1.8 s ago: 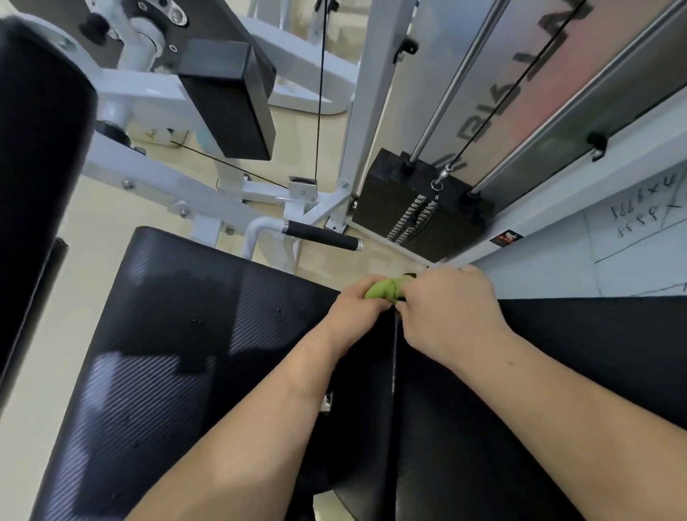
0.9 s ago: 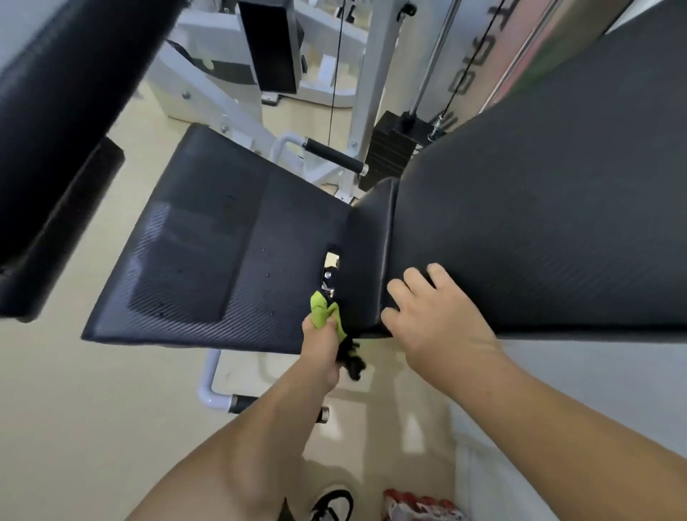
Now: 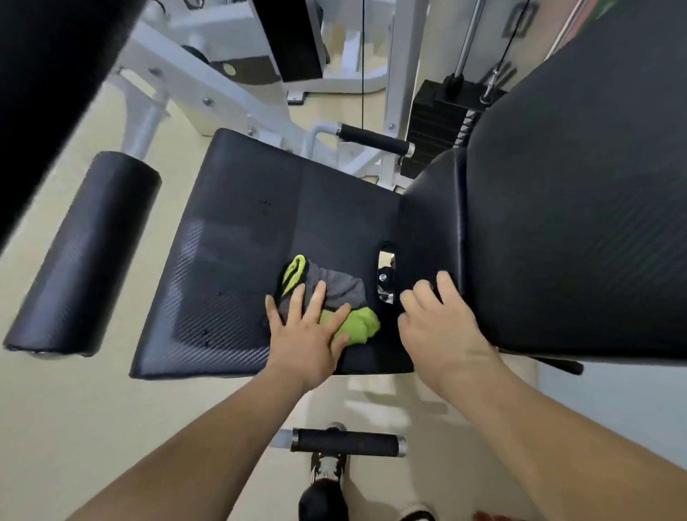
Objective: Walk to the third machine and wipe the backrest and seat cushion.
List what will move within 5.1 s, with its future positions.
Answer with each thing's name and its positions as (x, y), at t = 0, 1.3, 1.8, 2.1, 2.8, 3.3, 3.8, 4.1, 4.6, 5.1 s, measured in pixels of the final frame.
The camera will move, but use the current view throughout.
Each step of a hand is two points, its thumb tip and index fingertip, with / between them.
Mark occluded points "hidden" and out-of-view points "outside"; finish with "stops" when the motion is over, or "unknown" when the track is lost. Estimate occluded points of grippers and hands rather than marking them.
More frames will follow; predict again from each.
green and gray towel: (327, 299) (248, 316) (299, 321) (339, 328) (280, 312) (300, 293) (273, 228) (302, 231) (283, 224) (334, 191)
left hand: (346, 328)/(346, 298) (245, 351)/(246, 328) (273, 351)/(300, 330) (330, 378)/(357, 361) (263, 353)/(286, 326) (290, 328)/(307, 309) (284, 253)/(284, 239) (319, 273)/(321, 259) (315, 273)/(306, 260) (354, 221)/(357, 190)
right hand: (421, 332)/(420, 317) (417, 346)/(431, 342) (416, 351)/(431, 342) (399, 347)/(425, 346) (338, 348)/(321, 302) (350, 345)/(331, 312) (347, 273)/(360, 245) (363, 268)/(363, 246) (350, 247)/(361, 230) (362, 236)/(357, 233)

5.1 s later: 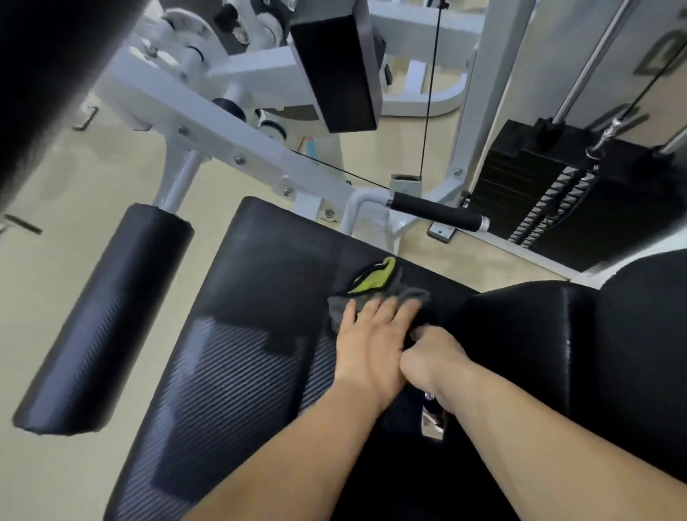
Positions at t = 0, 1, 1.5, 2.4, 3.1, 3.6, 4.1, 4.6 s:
green and gray towel: (378, 288) (425, 288) (432, 319) (217, 307) (359, 481) (171, 515) outside outside
left hand: (400, 334)/(408, 289) (426, 334)/(434, 316) (461, 288)/(467, 272) (238, 351)/(224, 319) outside/(362, 516) outside outside outside
right hand: (410, 358)/(404, 341) (482, 290)/(478, 287) (490, 287)/(482, 271) (360, 366)/(356, 333) outside/(393, 458) outside outside outside

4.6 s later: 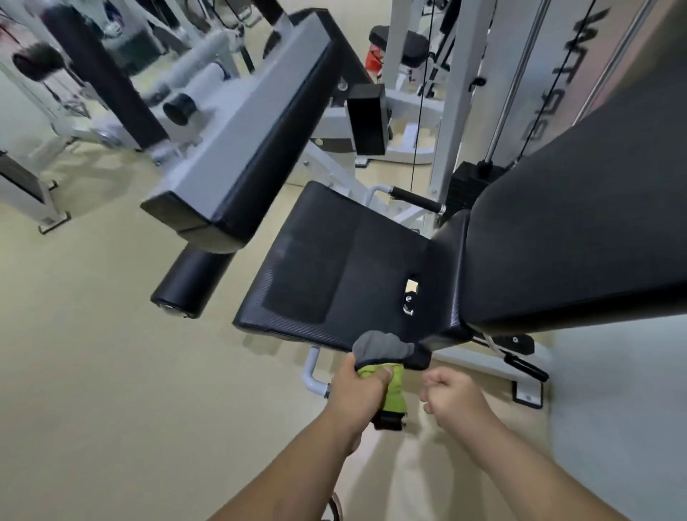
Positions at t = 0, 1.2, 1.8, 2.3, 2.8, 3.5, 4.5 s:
green and gray towel: (383, 371) (113, 290) (196, 245) (261, 267) (230, 312) (285, 217) (266, 253)
left hand: (388, 372)/(380, 360) (109, 278)/(119, 279) (198, 240)/(201, 236) (248, 284)/(266, 275) (218, 325)/(230, 310) (278, 215)/(290, 207) (262, 257)/(268, 239)
right hand: (431, 396)/(419, 391) (172, 263)/(163, 279) (247, 272)/(247, 278) (248, 310)/(253, 307) (258, 319)/(247, 315) (261, 244)/(271, 255) (252, 276)/(256, 273)

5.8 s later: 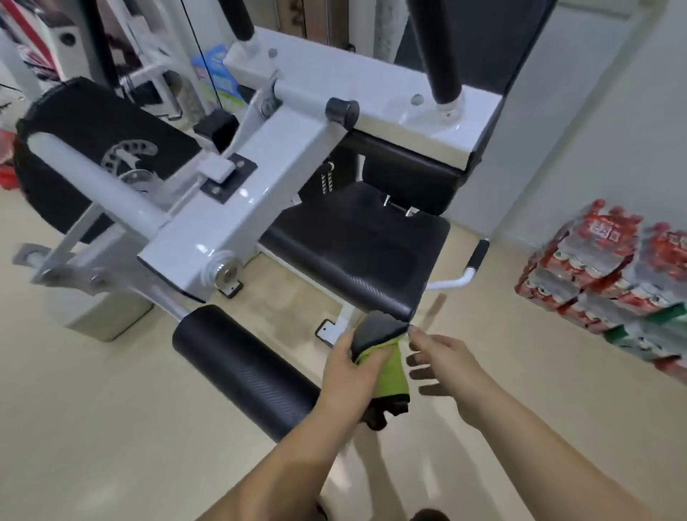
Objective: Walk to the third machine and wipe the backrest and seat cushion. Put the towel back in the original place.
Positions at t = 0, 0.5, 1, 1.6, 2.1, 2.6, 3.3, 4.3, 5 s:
green and gray towel: (382, 363) (291, 488) outside outside outside outside outside (71, 285) (66, 284)
left hand: (387, 348)/(378, 336) (260, 428)/(295, 403) outside outside outside outside outside (57, 285)/(68, 284) (56, 269)/(59, 272)
right hand: (410, 329)/(404, 348) (270, 411)/(267, 402) outside outside outside outside outside (77, 294)/(90, 283) (54, 301)/(72, 297)

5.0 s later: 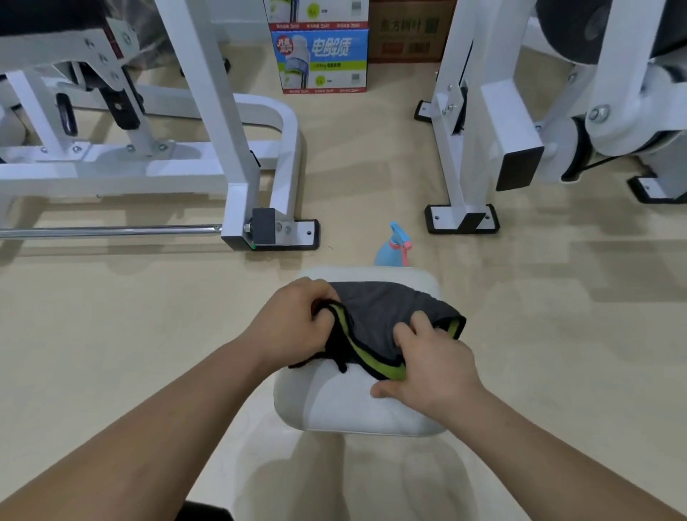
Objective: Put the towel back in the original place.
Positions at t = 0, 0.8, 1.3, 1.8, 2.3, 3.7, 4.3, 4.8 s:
green and gray towel: (376, 325) (391, 299) (393, 319) (393, 319) (386, 306) (365, 361) (354, 345) (392, 353)
left hand: (321, 311)/(338, 310) (337, 248)/(291, 252) (321, 298)/(339, 280) (319, 292)/(345, 292) (268, 257)/(281, 247) (310, 336)/(277, 326) (285, 288)/(276, 294) (383, 334)/(378, 312)
right hand: (372, 386)/(401, 348) (525, 241)/(487, 230) (498, 278)/(506, 277) (492, 282)/(495, 281) (507, 265)/(507, 242) (428, 330)/(446, 331) (421, 305)/(431, 303) (404, 322)/(420, 325)

